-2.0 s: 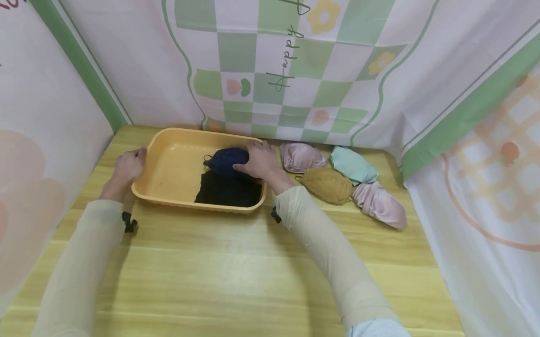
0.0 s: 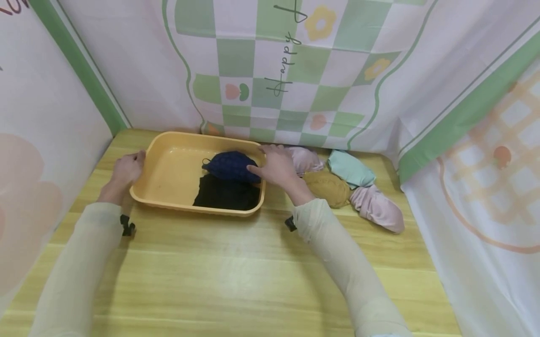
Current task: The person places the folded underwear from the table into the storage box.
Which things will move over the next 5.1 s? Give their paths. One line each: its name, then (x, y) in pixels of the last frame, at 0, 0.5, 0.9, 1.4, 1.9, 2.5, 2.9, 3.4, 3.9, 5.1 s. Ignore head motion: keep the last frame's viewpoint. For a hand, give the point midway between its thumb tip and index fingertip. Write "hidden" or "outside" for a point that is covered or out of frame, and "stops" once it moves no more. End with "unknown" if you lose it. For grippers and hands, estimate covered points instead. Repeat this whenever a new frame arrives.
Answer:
right hand: (263, 157) (269, 155) (276, 157) (285, 159) (291, 160) (300, 161) (304, 162) (310, 162) (320, 165) (332, 170)

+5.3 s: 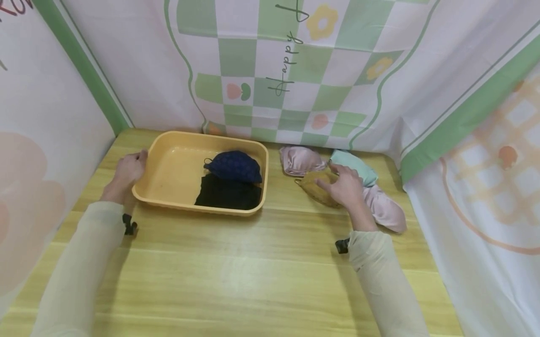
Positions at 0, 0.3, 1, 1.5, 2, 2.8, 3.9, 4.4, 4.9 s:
mustard yellow folded bra: (321, 187) (321, 187) (321, 187) (321, 187) (323, 187) (321, 185) (322, 178) (323, 174) (320, 169)
right hand: (334, 171) (336, 173) (340, 175) (340, 178) (341, 182) (339, 187) (338, 188) (339, 185) (335, 181)

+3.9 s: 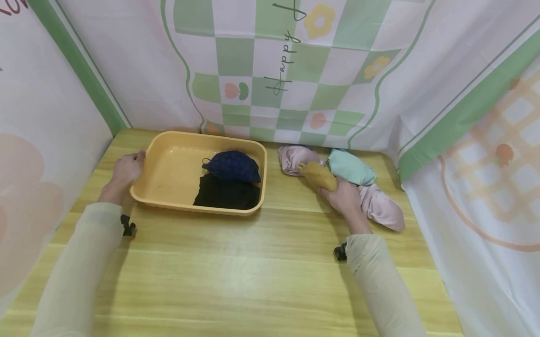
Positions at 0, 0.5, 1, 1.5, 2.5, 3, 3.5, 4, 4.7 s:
mustard yellow folded bra: (320, 177) (321, 172) (318, 168) (314, 165) (302, 163) (297, 162) (288, 162) (282, 163) (271, 161)
right hand: (336, 187) (337, 184) (333, 180) (329, 177) (317, 171) (312, 163) (303, 173) (298, 175) (287, 171)

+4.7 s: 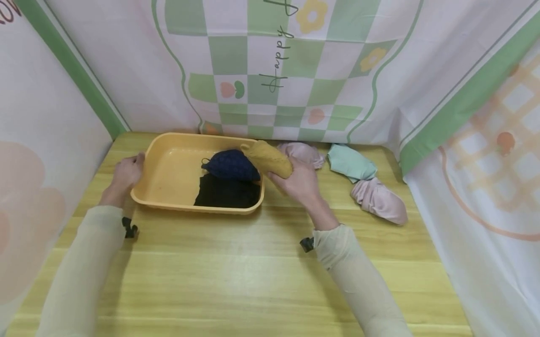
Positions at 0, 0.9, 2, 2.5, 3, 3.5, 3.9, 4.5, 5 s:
mustard yellow folded bra: (269, 159) (258, 160) (238, 161) (227, 163) (221, 169) (218, 188) stops
right hand: (285, 169) (276, 168) (258, 172) (249, 175) (243, 177) (237, 184) (240, 181) (244, 176) (250, 172)

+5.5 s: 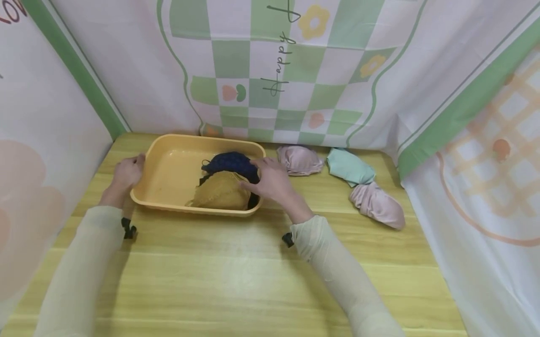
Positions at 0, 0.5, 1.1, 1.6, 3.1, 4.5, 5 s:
right hand: (256, 173) (262, 170) (269, 168) (276, 165) (294, 161) (309, 157) (310, 157)

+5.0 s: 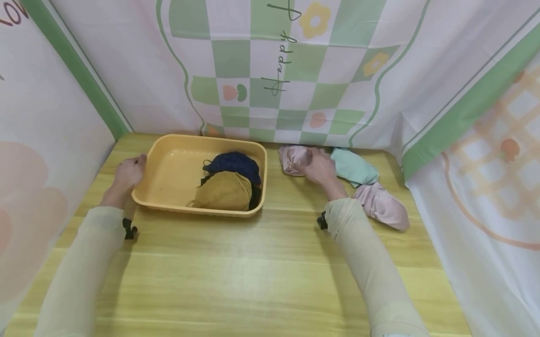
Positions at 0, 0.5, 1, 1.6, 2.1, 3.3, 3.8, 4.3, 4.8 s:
pink folded bra: (296, 159) (296, 160) (295, 160) (293, 160) (292, 162) (293, 154) (293, 150) (288, 146) (282, 142)
right hand: (313, 157) (314, 156) (314, 158) (312, 162) (312, 169) (310, 166) (307, 161) (304, 158) (297, 155)

